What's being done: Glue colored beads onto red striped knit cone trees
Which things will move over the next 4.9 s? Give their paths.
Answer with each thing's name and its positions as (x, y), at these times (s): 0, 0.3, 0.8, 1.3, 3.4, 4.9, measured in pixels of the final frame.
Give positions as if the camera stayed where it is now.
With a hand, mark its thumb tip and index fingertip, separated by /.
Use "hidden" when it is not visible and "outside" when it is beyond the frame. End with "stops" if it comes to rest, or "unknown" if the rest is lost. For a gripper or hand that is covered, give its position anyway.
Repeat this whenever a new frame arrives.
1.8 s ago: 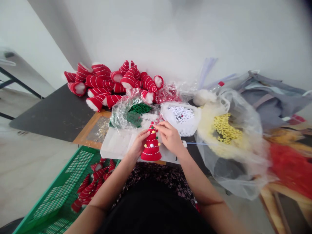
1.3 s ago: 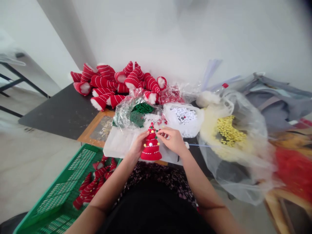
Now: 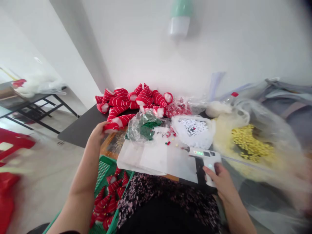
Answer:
red striped knit cone tree: (112, 125) (113, 135) (173, 149) (169, 150) (171, 149) (172, 150)
red striped knit cone tree: (125, 120) (120, 129) (122, 127) stops
white hot glue gun: (207, 159) (203, 164) (228, 172) (217, 164) (198, 164) (201, 167)
left hand: (112, 122)/(109, 123) (112, 136)/(114, 134) (171, 139)/(174, 141) (169, 139)/(174, 142) (169, 140)/(169, 138) (171, 141)/(173, 141)
right hand: (201, 167)/(206, 168) (196, 165)/(196, 162) (207, 172)/(204, 173) (200, 166)/(195, 165) (193, 171)/(192, 167) (193, 175)/(192, 170)

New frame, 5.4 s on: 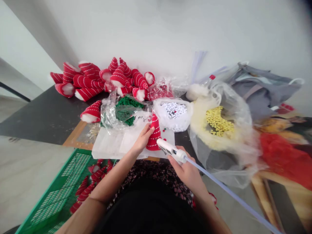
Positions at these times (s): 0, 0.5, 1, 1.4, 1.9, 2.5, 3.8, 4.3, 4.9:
red striped knit cone tree: (154, 135) (154, 136) (154, 136) (150, 135) (151, 136) (152, 138) (153, 139) (138, 132) (139, 134)
white hot glue gun: (174, 151) (178, 149) (174, 147) (180, 143) (178, 142) (177, 144) (178, 139) (172, 143) (165, 145)
right hand: (170, 155)/(169, 152) (174, 152)/(173, 147) (171, 150)/(170, 145) (176, 147)/(173, 150) (173, 146)/(172, 155) (171, 147)/(171, 147) (172, 143)/(174, 138) (170, 145)/(178, 154) (166, 130)/(163, 132)

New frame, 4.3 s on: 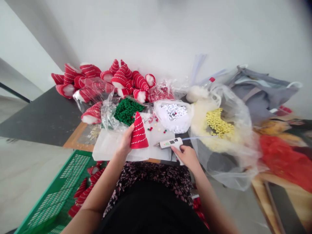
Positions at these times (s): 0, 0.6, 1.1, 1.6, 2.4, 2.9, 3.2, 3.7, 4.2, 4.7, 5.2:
white hot glue gun: (174, 145) (167, 147) stops
left hand: (136, 125)/(139, 124) (136, 126)/(140, 125) (141, 128)/(142, 126) (141, 129)/(142, 127) (135, 127)/(138, 125) (135, 128)/(137, 126) (138, 129)/(139, 127) (141, 130)/(144, 129) (141, 129)/(142, 129) (138, 127)/(139, 128) (137, 127)/(139, 126)
right hand: (171, 147)/(179, 156) (166, 132)/(164, 133) (148, 130)/(144, 131) (153, 125)/(148, 126) (151, 125)/(148, 124) (155, 128)/(153, 131) (152, 122)/(151, 121) (151, 121)/(147, 122) (155, 120)/(152, 122) (145, 140)/(142, 141) (155, 131)/(155, 131)

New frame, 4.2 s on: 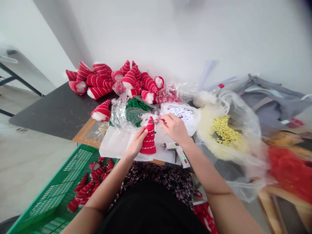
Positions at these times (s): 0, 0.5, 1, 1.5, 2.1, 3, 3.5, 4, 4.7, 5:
right hand: (163, 121)/(160, 123) (152, 140)/(149, 141) (162, 132)/(161, 133) (167, 133)/(164, 132) (162, 128)/(157, 127) (152, 128)/(149, 130) (155, 134)/(154, 134) (158, 128)/(156, 130) (181, 121)/(179, 121) (179, 122)/(177, 122)

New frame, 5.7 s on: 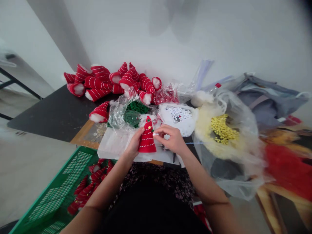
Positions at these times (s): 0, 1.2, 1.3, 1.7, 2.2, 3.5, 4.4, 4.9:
red striped knit cone tree: (147, 138) (149, 138) (149, 138) (153, 139) (153, 140) (152, 142) (127, 161) hidden
small white bead: (155, 135) (151, 138) (151, 138) (157, 139) hidden (155, 142) hidden hidden
small yellow bead: hidden hidden hidden (173, 133) (151, 140) (148, 143) (120, 159) hidden
left hand: (146, 128)/(148, 129) (149, 129)/(150, 128) (149, 129)/(149, 128) (154, 130)/(152, 129) (155, 131)/(153, 131) (152, 132)/(153, 130) (129, 147)/(132, 144) (81, 126)/(80, 131)
right hand: (155, 134)/(154, 134) (214, 137)/(213, 140) (218, 134)/(217, 138) (174, 133)/(174, 132) (159, 139)/(153, 139) (157, 130)/(153, 131) (168, 130)/(166, 131) (179, 149)/(183, 154)

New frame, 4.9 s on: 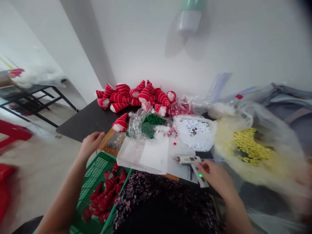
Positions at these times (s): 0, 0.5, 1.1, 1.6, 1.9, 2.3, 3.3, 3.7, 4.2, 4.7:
red striped knit cone tree: (120, 123) (113, 124) (168, 152) (176, 150) (177, 149) (176, 149) (177, 151) (178, 152) stops
white hot glue gun: (194, 164) (198, 162) (226, 174) (222, 179) (221, 179) (223, 180) (215, 178) (212, 177) (215, 178) (215, 175)
left hand: (106, 134)/(104, 137) (115, 117)/(116, 118) (169, 139)/(170, 141) (179, 139)/(174, 138) (180, 139)/(174, 138) (179, 135)/(174, 137) (181, 140)/(176, 139) (184, 144)/(179, 139) (181, 142)/(178, 138) (180, 144)/(178, 139)
right hand: (196, 165)/(201, 171) (196, 171)/(197, 169) (209, 175)/(203, 173) (209, 176)/(201, 180) (208, 176)/(201, 182) (209, 178)/(201, 183) (203, 180)/(202, 180) (200, 178)/(200, 184) (202, 178)/(201, 178) (204, 175)/(202, 185)

